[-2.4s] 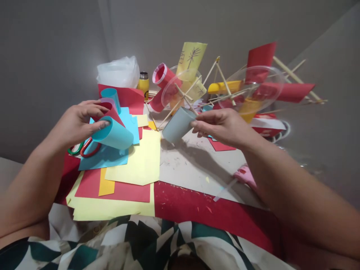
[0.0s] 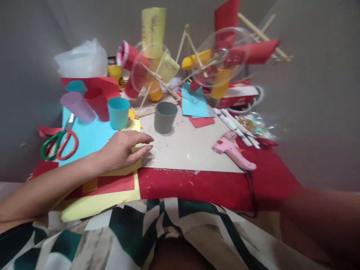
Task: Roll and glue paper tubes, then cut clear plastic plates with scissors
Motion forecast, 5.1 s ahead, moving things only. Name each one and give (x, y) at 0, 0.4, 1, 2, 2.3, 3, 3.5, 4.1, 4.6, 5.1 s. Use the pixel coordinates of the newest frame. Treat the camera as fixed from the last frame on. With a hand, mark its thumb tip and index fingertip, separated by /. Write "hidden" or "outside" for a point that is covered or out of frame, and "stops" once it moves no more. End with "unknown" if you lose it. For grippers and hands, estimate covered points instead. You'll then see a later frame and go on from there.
pink hot glue gun: (232, 151) (232, 151) (225, 143) (351, 123) (355, 91) (266, 97) (256, 100) (232, 107) (235, 116) (236, 123)
left hand: (151, 146)/(154, 144) (175, 152)/(166, 157) (191, 160)/(178, 162) (175, 224)/(185, 203) (146, 239)/(130, 249) (186, 161)/(185, 155) (191, 154)/(188, 158) (145, 223)/(148, 224) (109, 155)/(106, 157) (116, 122)/(119, 107)

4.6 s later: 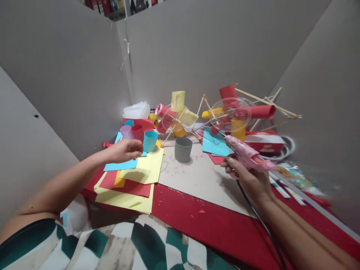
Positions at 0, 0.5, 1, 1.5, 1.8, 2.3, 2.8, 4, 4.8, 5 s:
light blue paper tube: (150, 141) (151, 141) (156, 134) (210, 143) (218, 146) (215, 150) (207, 149) (194, 163) (204, 170) (205, 168)
pink hot glue gun: (247, 155) (247, 158) (257, 154) (266, 151) (266, 149) (265, 149) (280, 149) (254, 159) (247, 154) (247, 153)
left hand: (141, 155)/(139, 156) (149, 142)/(153, 134) (152, 135)/(146, 138) (200, 150)/(200, 149) (208, 155)/(214, 148) (207, 149)/(203, 149) (201, 152)/(199, 153) (204, 155)/(202, 157) (196, 162)/(210, 164) (200, 164)/(208, 163)
right hand: (225, 156)/(226, 159) (223, 158)/(224, 161) (227, 155)/(228, 162) (235, 148)/(238, 158) (236, 147)/(243, 152) (229, 151)/(241, 155) (241, 146)/(245, 155) (222, 157)/(231, 162) (223, 154)/(226, 165) (220, 157)/(228, 161)

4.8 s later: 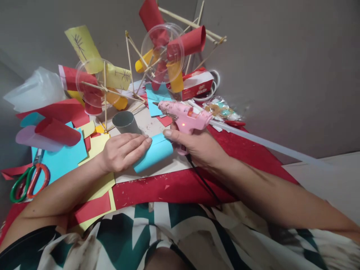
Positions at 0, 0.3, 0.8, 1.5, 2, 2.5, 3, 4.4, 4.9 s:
light blue paper tube: (154, 153) (153, 149) (160, 126) (156, 132) (154, 130) (150, 133) (131, 117) (146, 121) (147, 123)
pink hot glue gun: (186, 119) (185, 119) (218, 109) (207, 111) (199, 112) (196, 115) hidden (171, 156) (170, 157)
left hand: (141, 152)/(155, 148) (146, 151)/(153, 144) (139, 123)/(138, 131) (151, 143)/(148, 144) (142, 137)/(145, 140) (138, 137)/(149, 133) (121, 129)/(133, 119) (141, 137)/(148, 126) (143, 139)/(151, 128)
right hand: (163, 131)/(171, 139) (161, 136)/(171, 135) (177, 123)/(181, 124) (171, 125)/(179, 124) (169, 123)/(177, 125) (169, 125)/(172, 127) unknown

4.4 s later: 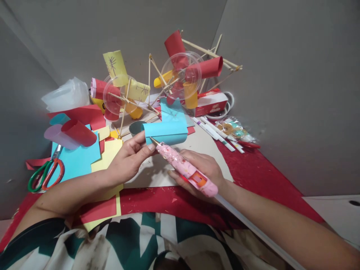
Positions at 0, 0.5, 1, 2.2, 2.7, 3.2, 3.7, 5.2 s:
light blue paper tube: (166, 133) (167, 135) (166, 135) (159, 130) (173, 145) (169, 148) (172, 146) (172, 144)
pink hot glue gun: (184, 168) (184, 169) (184, 169) (251, 141) (230, 138) (221, 149) (228, 147) (221, 141)
left hand: (160, 146)/(167, 137) (163, 148)/(170, 139) (161, 146)/(167, 138) (153, 138)/(153, 125) (167, 154)/(170, 143) (165, 151)/(164, 150) (161, 152)/(164, 144) (161, 148)/(157, 153)
right hand: (169, 170)/(175, 172) (168, 168)/(176, 171) (168, 168)/(176, 172) (203, 147)/(195, 147) (193, 144)/(197, 145) (184, 151)/(191, 152) (188, 149)/(191, 146) (187, 148)/(192, 146)

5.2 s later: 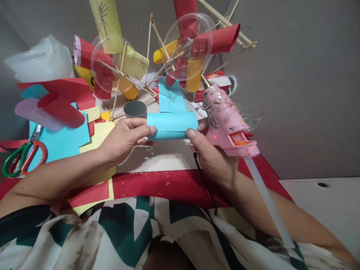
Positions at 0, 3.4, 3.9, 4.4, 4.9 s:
light blue paper tube: (172, 126) (45, 137) (40, 132) stops
gray paper tube: (135, 110) (135, 110) (135, 110) (158, 141) (169, 146)
pink hot glue gun: (226, 124) hidden (223, 124) (222, 119) (205, 126)
left hand: (159, 131)/(155, 136) (28, 125)/(29, 118) (131, 127)/(134, 114) (152, 139)/(148, 138) (165, 146)/(157, 143)

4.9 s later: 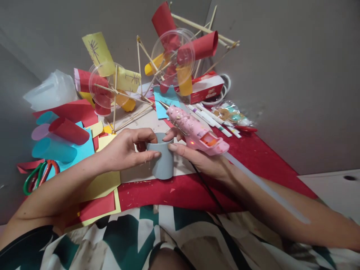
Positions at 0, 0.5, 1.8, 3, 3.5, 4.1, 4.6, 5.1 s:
gray paper tube: (161, 156) (159, 143) (161, 141) (166, 148) (168, 135) (157, 126) (161, 136) (164, 138)
pink hot glue gun: (195, 132) (196, 122) (185, 127) (187, 131) (222, 112) (231, 110) (211, 124) (208, 126)
left hand: (161, 155)/(153, 152) (160, 151)/(155, 150) (166, 159)/(165, 160) (160, 143)/(154, 142) (144, 117)/(143, 131) (150, 130)/(149, 131) (160, 140)/(163, 140) (152, 132)/(158, 145)
right hand: (167, 145)/(167, 139) (172, 129)/(177, 135) (172, 140)/(178, 140) (176, 143)/(185, 141) (186, 122)/(190, 129) (195, 115)/(193, 123) (177, 135)/(183, 136) (177, 133)/(189, 135)

